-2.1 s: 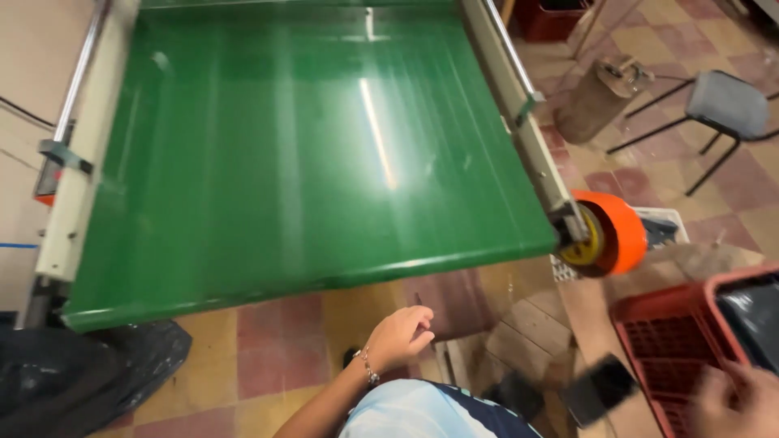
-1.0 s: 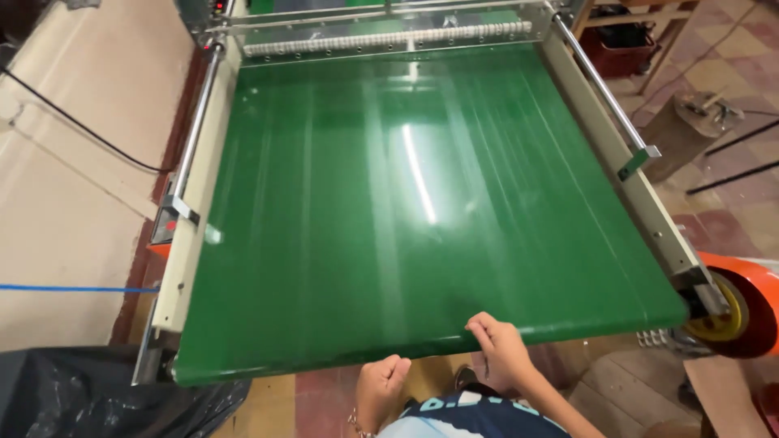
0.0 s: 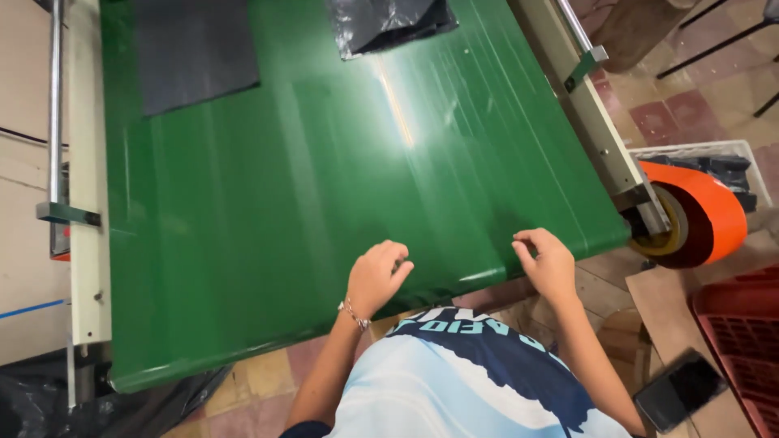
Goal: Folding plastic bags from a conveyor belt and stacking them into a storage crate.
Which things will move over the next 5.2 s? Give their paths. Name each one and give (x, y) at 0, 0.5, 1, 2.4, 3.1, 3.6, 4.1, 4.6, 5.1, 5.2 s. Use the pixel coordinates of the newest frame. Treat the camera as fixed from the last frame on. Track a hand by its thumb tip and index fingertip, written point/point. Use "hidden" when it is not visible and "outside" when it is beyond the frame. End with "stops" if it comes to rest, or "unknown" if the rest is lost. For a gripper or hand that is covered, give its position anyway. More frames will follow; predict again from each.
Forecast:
black plastic bag: (389, 22) (389, 22) (445, 182) (441, 138) (439, 130) (435, 147) (435, 153) (430, 166) (456, 173) (455, 179)
left hand: (412, 263)/(405, 258) (430, 221)/(423, 211) (490, 233)/(480, 188) (401, 198)/(401, 190) (383, 99)/(379, 90) (351, 128)/(400, 129) (368, 170)/(354, 154) (419, 213)/(399, 171) (446, 210)/(433, 216) (431, 179)/(433, 195)
right hand: (515, 243)/(516, 239) (529, 245)/(531, 239) (526, 235)/(555, 226) (555, 150)/(517, 175) (454, 101)/(461, 73) (474, 117)/(476, 110) (482, 177)/(486, 158) (452, 164)/(467, 126) (438, 243)/(428, 228) (457, 234)/(444, 212)

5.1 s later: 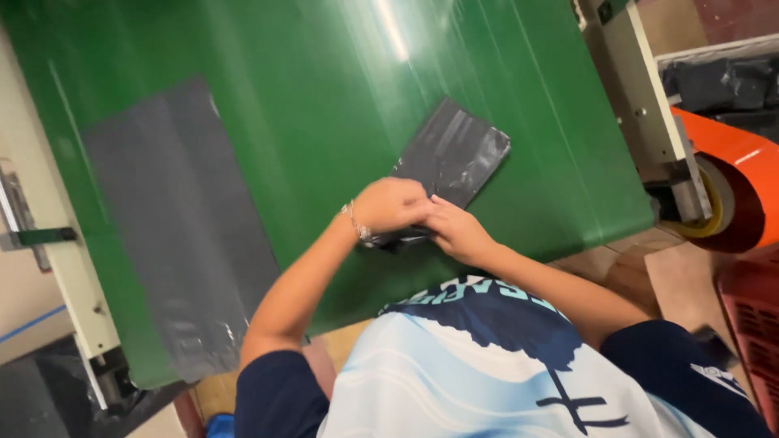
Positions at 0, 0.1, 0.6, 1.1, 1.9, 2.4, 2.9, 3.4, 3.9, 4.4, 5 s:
black plastic bag: (444, 164) (445, 168) (457, 151) (450, 157) stops
black plastic bag: (185, 229) (185, 229) (185, 229) (185, 229) (172, 220) (200, 159) (202, 157) (189, 202) (185, 203) (238, 205) (244, 208)
left hand: (434, 209)/(420, 211) (417, 164)/(421, 182) (427, 140)/(408, 146) (336, 335)/(292, 293) (114, 259)/(105, 254) (102, 132)/(101, 146) (131, 148)/(136, 152) (109, 213)/(112, 203) (157, 246)/(157, 252) (177, 197)/(215, 213) (199, 210)/(193, 206)
right hand: (429, 237)/(416, 222) (450, 226)/(435, 202) (485, 177)/(476, 169) (364, 304)/(339, 284) (251, 221)/(261, 224) (202, 95)/(213, 91) (213, 93)/(211, 76) (222, 205)/(211, 209) (213, 235)/(178, 216) (249, 241)/(244, 249) (251, 220)/(274, 202)

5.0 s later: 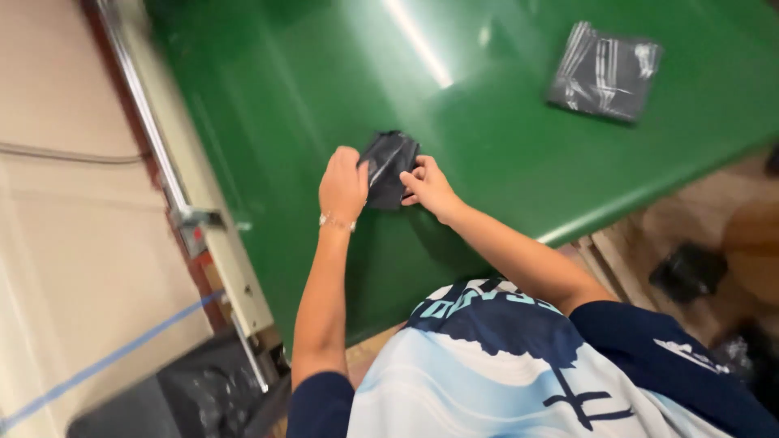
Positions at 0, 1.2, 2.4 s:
black plastic bag: (605, 74) (593, 82) outside
black plastic bag: (388, 169) (616, 72) outside
left hand: (364, 162)/(357, 160) (581, 64)/(562, 56) (711, 278)/(710, 273)
right hand: (402, 175)/(415, 162) (630, 72)/(668, 39) outside

